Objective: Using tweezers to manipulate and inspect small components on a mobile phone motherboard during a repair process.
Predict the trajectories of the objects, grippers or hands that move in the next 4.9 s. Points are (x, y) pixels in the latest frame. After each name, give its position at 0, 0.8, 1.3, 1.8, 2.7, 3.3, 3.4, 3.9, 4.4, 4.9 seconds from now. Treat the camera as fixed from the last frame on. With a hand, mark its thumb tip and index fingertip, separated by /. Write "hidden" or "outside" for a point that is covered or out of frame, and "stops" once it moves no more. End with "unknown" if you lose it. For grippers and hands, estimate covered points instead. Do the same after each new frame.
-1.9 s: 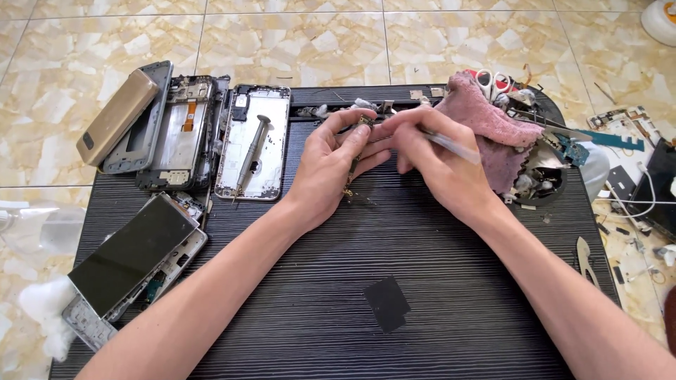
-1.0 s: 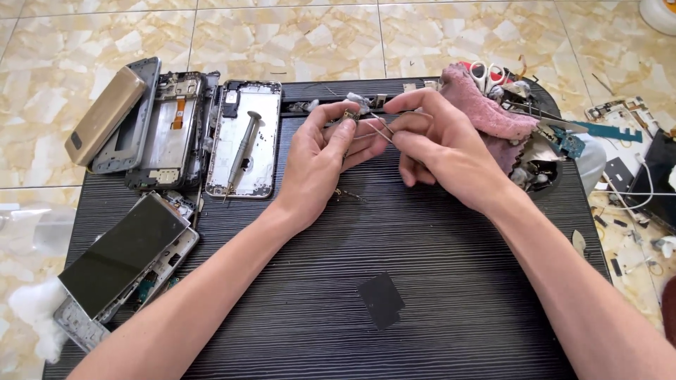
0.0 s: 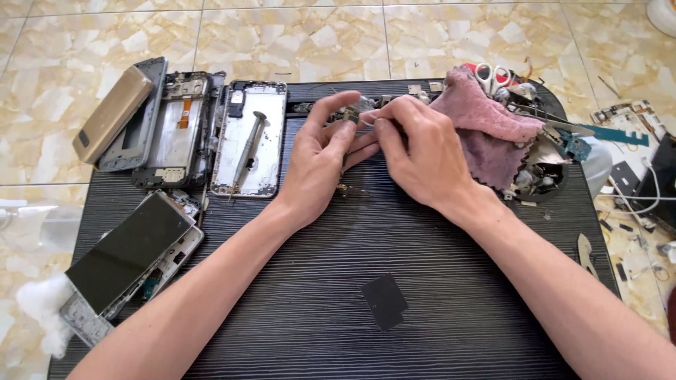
left hand: (349, 123)/(358, 93) (356, 127)/(362, 104) (354, 129)/(360, 111) (357, 127)/(359, 109) (354, 124)/(358, 123) stops
right hand: (380, 120)/(374, 120) (369, 119)/(356, 109) (370, 127)/(354, 119) (373, 123)/(359, 108) (372, 128)/(356, 116) (370, 125)/(357, 110) (370, 124)/(356, 109) (368, 129)/(356, 116) (368, 125)/(356, 111) (370, 124)/(364, 124)

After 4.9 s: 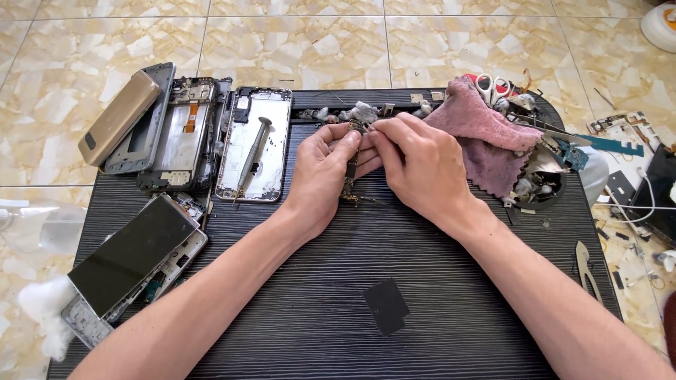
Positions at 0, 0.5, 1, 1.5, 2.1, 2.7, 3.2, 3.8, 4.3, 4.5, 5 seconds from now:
metal tweezers: (396, 144) (398, 145) (396, 145) (396, 145) (398, 145) (403, 141) (405, 139) (405, 141) (405, 141) (400, 143) (408, 136)

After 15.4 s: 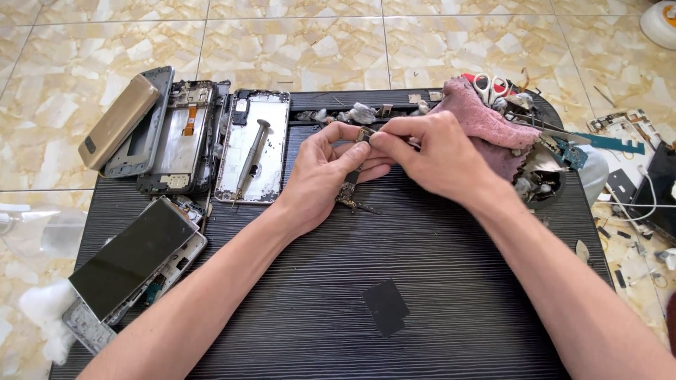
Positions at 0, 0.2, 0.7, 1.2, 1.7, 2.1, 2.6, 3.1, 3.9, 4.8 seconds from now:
narrow phone motherboard: (353, 169) (353, 168) (353, 167) (353, 167) (355, 167) (356, 168) (355, 169) (352, 164) (347, 153) (336, 125)
left hand: (366, 142)/(372, 138) (365, 140)/(371, 135) (366, 140)/(372, 135) (366, 139)/(373, 134) (367, 136)/(373, 132) (366, 144)/(370, 135) (361, 145)/(369, 141) (370, 138)/(377, 130) (361, 146)/(361, 128) (343, 126)/(347, 126)
right hand: (372, 137)/(373, 149) (376, 132)/(372, 146) (375, 130)/(370, 142) (375, 132)/(371, 142) (381, 130)/(373, 139) (379, 134)/(369, 140) (376, 137)/(370, 146) (387, 124)/(381, 137) (391, 130)/(381, 124) (381, 136)/(371, 128)

